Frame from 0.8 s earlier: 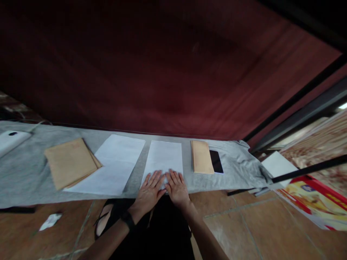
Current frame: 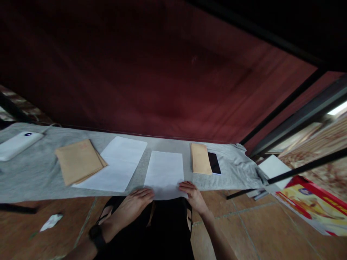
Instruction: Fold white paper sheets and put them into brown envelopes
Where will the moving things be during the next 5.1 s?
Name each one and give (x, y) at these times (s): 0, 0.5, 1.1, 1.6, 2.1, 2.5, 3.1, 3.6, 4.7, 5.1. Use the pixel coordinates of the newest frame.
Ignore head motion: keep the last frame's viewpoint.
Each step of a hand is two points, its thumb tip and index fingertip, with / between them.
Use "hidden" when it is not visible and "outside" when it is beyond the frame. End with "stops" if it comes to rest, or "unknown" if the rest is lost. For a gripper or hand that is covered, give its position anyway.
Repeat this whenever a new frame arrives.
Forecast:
white paper sheet: (165, 174) (167, 169) (167, 164) stops
left hand: (147, 200)/(155, 195) (151, 180)/(154, 179) (153, 167)/(149, 174) (152, 167)/(151, 171) (152, 165)/(149, 168) (152, 165)/(149, 168) (160, 164)/(159, 160) (167, 166)/(166, 158) stops
right hand: (184, 194)/(177, 189) (185, 182)/(183, 185) (184, 169)/(183, 172) (184, 167)/(183, 169) (183, 166)/(185, 167) (180, 165)/(182, 158) (169, 169)/(172, 160) (171, 169)/(172, 161) (174, 164)/(178, 156) (174, 164)/(178, 156)

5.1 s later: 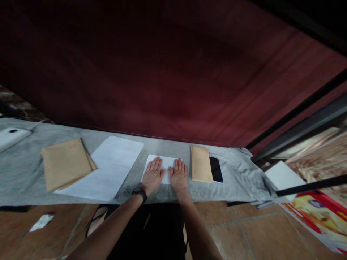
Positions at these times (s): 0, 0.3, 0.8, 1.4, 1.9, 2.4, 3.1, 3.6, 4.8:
left hand: (165, 171)/(162, 160) (157, 172)/(152, 161) (156, 172)/(152, 162) (154, 175)/(153, 164) (157, 193)/(159, 180) (151, 191)/(147, 178) (157, 181)/(155, 170) (155, 180)/(155, 167) (160, 174)/(154, 163)
right hand: (172, 169)/(177, 161) (173, 171)/(178, 162) (177, 178)/(181, 169) (169, 186)/(172, 175) (161, 193)/(164, 181) (174, 192)/(179, 181) (168, 181)/(173, 172) (174, 178)/(176, 170) (170, 172)/(175, 165)

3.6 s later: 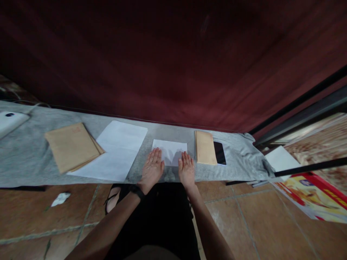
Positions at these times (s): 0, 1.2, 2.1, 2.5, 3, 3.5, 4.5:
left hand: (162, 162)/(161, 150) (166, 157)/(160, 147) (168, 158)/(163, 147) (177, 157)/(173, 148) (166, 154)/(163, 145) (164, 154)/(163, 145) (173, 153)/(172, 145)
right hand: (180, 161)/(182, 154) (176, 155)/(180, 149) (173, 154)/(175, 147) (173, 155)/(175, 147) (173, 153)/(176, 146) (167, 152)/(167, 146) (176, 151)/(178, 144)

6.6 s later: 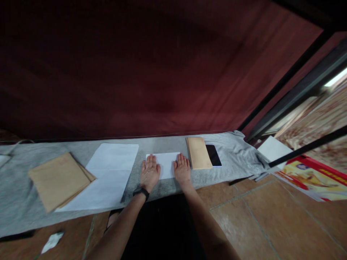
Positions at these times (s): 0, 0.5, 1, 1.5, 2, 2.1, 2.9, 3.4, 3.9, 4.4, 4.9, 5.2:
left hand: (158, 166)/(155, 157) (167, 166)/(165, 157) (166, 166)/(163, 157) (160, 169)/(157, 160) (160, 169)/(157, 160) (160, 170)/(157, 160) (166, 166)/(166, 158) (163, 165)/(163, 157) (161, 164)/(160, 156) (155, 167)/(151, 158) (157, 180)/(154, 169) (159, 182)/(155, 171)
right hand: (175, 162)/(179, 155) (175, 163)/(179, 155) (175, 163)/(179, 155) (176, 163)/(179, 155) (167, 170)/(166, 161) (165, 171)/(165, 163) (169, 169)/(169, 161) (168, 167)/(169, 160) (167, 163)/(168, 155) (175, 163)/(179, 155) (180, 171)/(182, 163) (181, 171)/(181, 169)

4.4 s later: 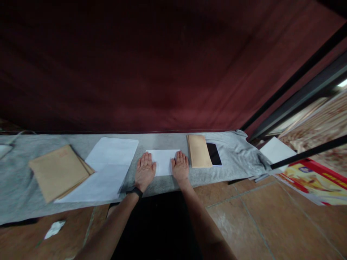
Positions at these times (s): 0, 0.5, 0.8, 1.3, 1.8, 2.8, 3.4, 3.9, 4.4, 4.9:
left hand: (154, 164)/(150, 155) (155, 176)/(153, 166) (157, 178)/(154, 167) (162, 180)/(159, 167) (162, 170)/(165, 164) (160, 180)/(163, 180) (162, 180)/(164, 169) (155, 182)/(163, 173) (162, 179)/(164, 169) (159, 172)/(159, 161)
right hand: (174, 161)/(178, 153) (179, 169)/(181, 160) (180, 168)/(180, 166) (176, 167)/(177, 171) (179, 163)/(175, 164) (179, 168)/(179, 162) (166, 177)/(164, 168) (162, 181)/(161, 171) (165, 181)/(164, 171) (166, 180)/(167, 169)

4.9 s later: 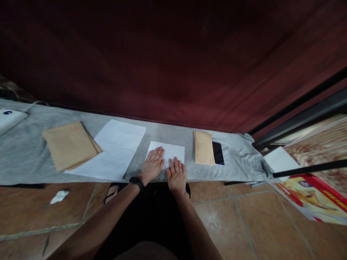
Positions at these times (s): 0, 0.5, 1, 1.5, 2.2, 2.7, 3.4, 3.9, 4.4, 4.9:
left hand: (162, 161)/(164, 151) (159, 162)/(161, 152) (160, 162)/(161, 151) (159, 162)/(160, 151) (166, 155)/(166, 145) (159, 155)/(158, 145) stops
right hand: (168, 170)/(170, 160) (164, 161)/(166, 152) (164, 159)/(166, 150) (169, 156)/(172, 148) (170, 156)/(172, 148) (171, 156)/(176, 148) (165, 157)/(167, 149) (168, 153)/(171, 146) (175, 156)/(181, 149) (179, 164)/(184, 156)

